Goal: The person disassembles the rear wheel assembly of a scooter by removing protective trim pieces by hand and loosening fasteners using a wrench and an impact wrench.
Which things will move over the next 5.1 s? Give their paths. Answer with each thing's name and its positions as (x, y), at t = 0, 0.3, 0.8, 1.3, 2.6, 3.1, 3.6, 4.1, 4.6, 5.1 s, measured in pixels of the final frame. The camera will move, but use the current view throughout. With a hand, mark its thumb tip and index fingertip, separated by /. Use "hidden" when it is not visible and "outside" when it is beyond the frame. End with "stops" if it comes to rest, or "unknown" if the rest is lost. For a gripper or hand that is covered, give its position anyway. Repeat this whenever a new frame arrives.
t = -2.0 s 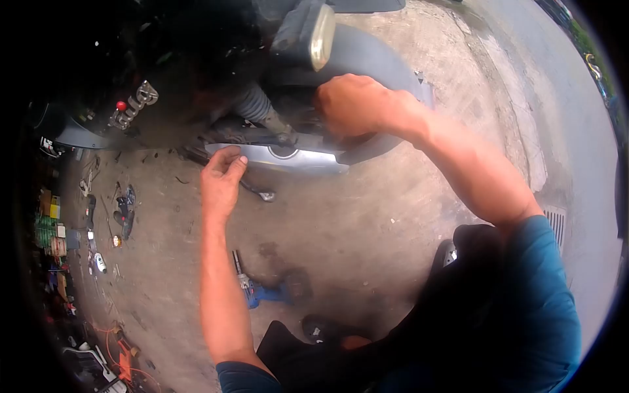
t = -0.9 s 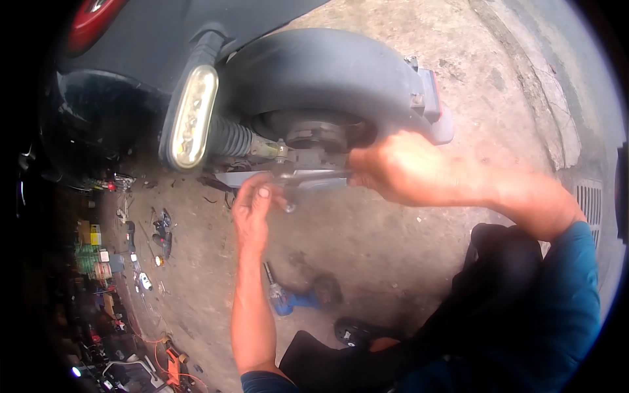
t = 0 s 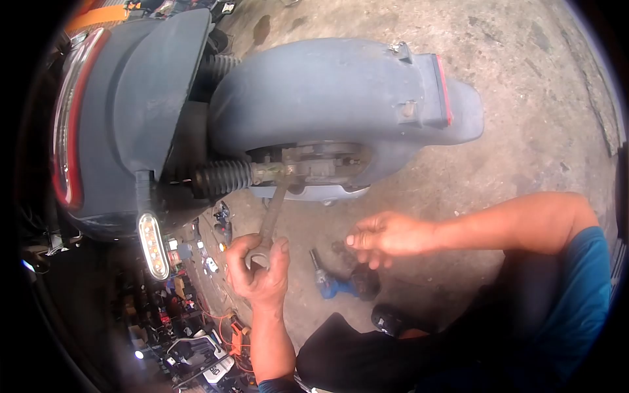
silver open-end wrench: (272, 218) (284, 184) (331, 183) hidden (281, 183) (276, 186) (311, 193) (289, 240) (264, 181) (278, 171)
left hand: (277, 239)/(253, 240) (292, 189)/(279, 199) (329, 179)/(315, 171) (335, 183)/(303, 161) (275, 191)/(269, 179) (281, 184)/(284, 182) (265, 180)/(266, 173) (272, 244)/(271, 228) (283, 167)/(275, 167) (297, 162)/(286, 161)
right hand: (348, 241)/(352, 242) (346, 222)/(349, 222) (344, 184)/(342, 166) (312, 189)/(328, 177) (313, 181)/(306, 174) (306, 182)/(301, 175) (343, 186)/(347, 187) (351, 216)/(352, 235) (367, 258)/(374, 266) (358, 232)/(364, 225)

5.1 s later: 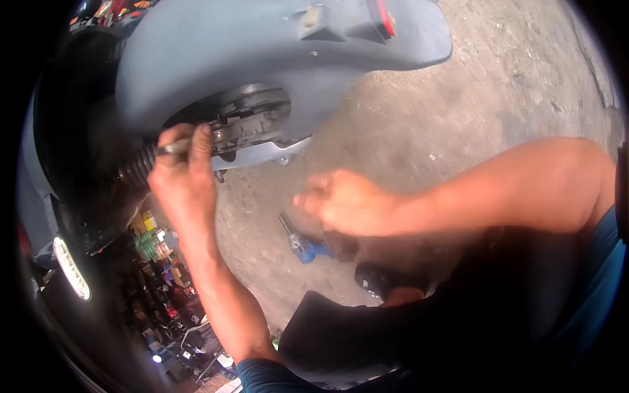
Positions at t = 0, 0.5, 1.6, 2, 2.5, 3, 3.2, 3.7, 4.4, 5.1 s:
silver open-end wrench: (187, 144) (185, 217) (188, 162) (191, 231) (260, 189) (212, 134) (210, 137) (206, 140) (207, 142) (218, 131)
left hand: (206, 128)/(195, 130) (171, 223)/(183, 218) (180, 164)/(186, 156) (178, 240)/(188, 232) (267, 175)/(234, 176) (293, 201)/(269, 193) (283, 203)/(268, 193) (281, 205)/(270, 195) (279, 202)/(272, 194) (229, 194)/(227, 186)
right hand: (299, 198)/(312, 186) (269, 160)/(276, 162) (225, 136)/(225, 134) (223, 134)/(222, 129) (232, 159)/(247, 165) (259, 135)/(253, 127) (258, 135)/(256, 130) (260, 136)/(245, 134) (248, 136)/(236, 133) (262, 127)/(227, 116)

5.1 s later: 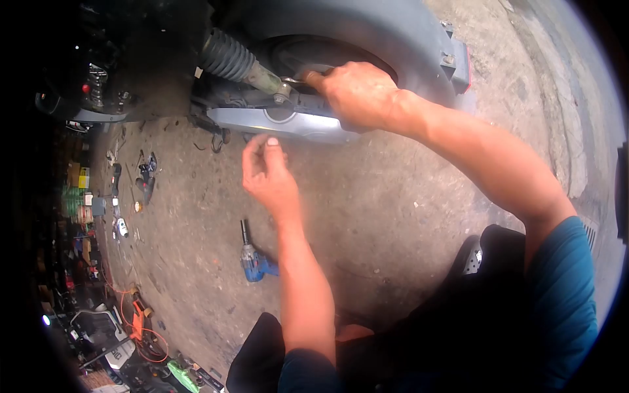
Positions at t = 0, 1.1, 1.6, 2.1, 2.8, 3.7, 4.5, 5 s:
silver open-end wrench: (303, 82) (274, 177) (285, 185) (277, 178) (326, 109) (305, 77) hidden hidden
left hand: (270, 141)/(267, 136) (220, 158)/(234, 143) (222, 161)/(238, 148) (210, 172)/(222, 156) (423, 200)/(388, 171) (324, 174)/(313, 165) (274, 89)/(275, 92) (271, 89)/(269, 76)
right hand: (348, 101)/(316, 77) (293, 179)/(288, 190) (302, 183)/(292, 193) (301, 163)/(299, 169) (329, 114)/(320, 133) (358, 97)/(345, 94) (302, 88)/(303, 79) (308, 85)/(303, 75)

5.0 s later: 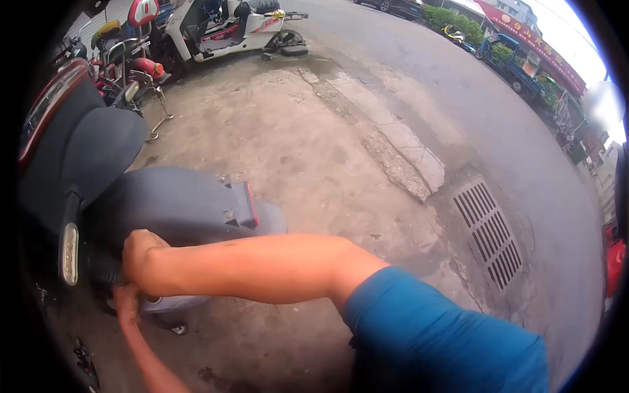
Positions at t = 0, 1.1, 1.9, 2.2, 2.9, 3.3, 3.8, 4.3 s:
left hand: (140, 279)/(135, 266) (144, 280)/(139, 267) (142, 279)/(137, 273) (140, 279)/(137, 271) (107, 271)/(99, 251) (111, 291)/(114, 267) outside outside
right hand: (156, 277)/(151, 270) (128, 257)/(145, 259) (144, 272)/(150, 262) (149, 269)/(153, 260) (155, 260)/(158, 256) (149, 263)/(157, 255) (147, 256)/(145, 246) (150, 249)/(146, 240)

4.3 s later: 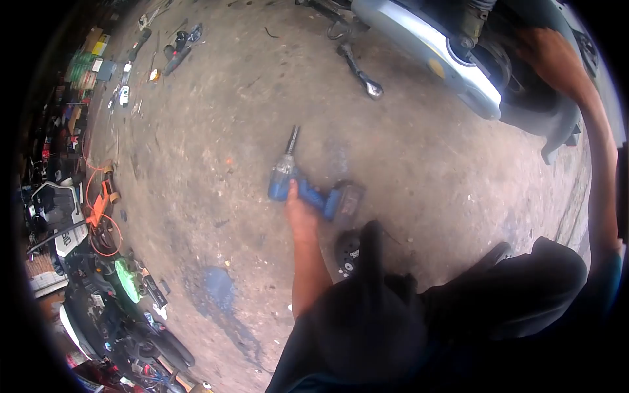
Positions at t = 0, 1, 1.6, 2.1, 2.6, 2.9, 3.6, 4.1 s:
blue cordless impact wrench: (303, 192) (270, 203) (315, 176) (429, 123) (441, 120) (438, 116) (439, 114) (453, 108)
left hand: (296, 180)/(300, 178) (303, 204)/(308, 180) (323, 195)/(333, 170) (432, 139)/(437, 119) (455, 141)/(451, 122) (453, 134)/(449, 121) (443, 137)/(441, 125) (447, 133)/(442, 119)
right hand: (524, 45)/(521, 35) (527, 51)/(530, 52) (528, 47)/(532, 50) (529, 53)/(533, 56) (531, 55)/(532, 57) (529, 53)/(530, 52) (533, 61)/(540, 63) (536, 61)/(539, 63)

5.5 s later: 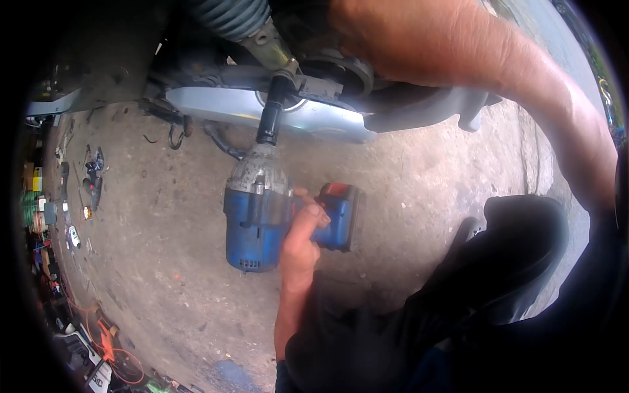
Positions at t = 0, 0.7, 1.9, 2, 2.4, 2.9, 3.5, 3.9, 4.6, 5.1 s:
silver open-end wrench: hidden (319, 41) (313, 45) (308, 45) (321, 38) (332, 43) (324, 44) (332, 39) hidden hidden
blue cordless impact wrench: (277, 214) (277, 212) (222, 290) (222, 289) (231, 287) stops
left hand: (308, 206)/(300, 188) (308, 208)/(299, 191) (216, 282)/(220, 270) (219, 284)/(226, 277) (197, 269)/(199, 266) (268, 113)/(258, 104) (280, 88)/(270, 94) (272, 103)/(270, 101) (450, 48)/(405, 42) (435, 25)/(422, 34)
right hand: (379, 38)/(381, 35) (373, 40)/(376, 40) (312, 9)/(337, 5) (309, 3)/outside outside (337, 2)/outside (334, 5)/outside outside unknown

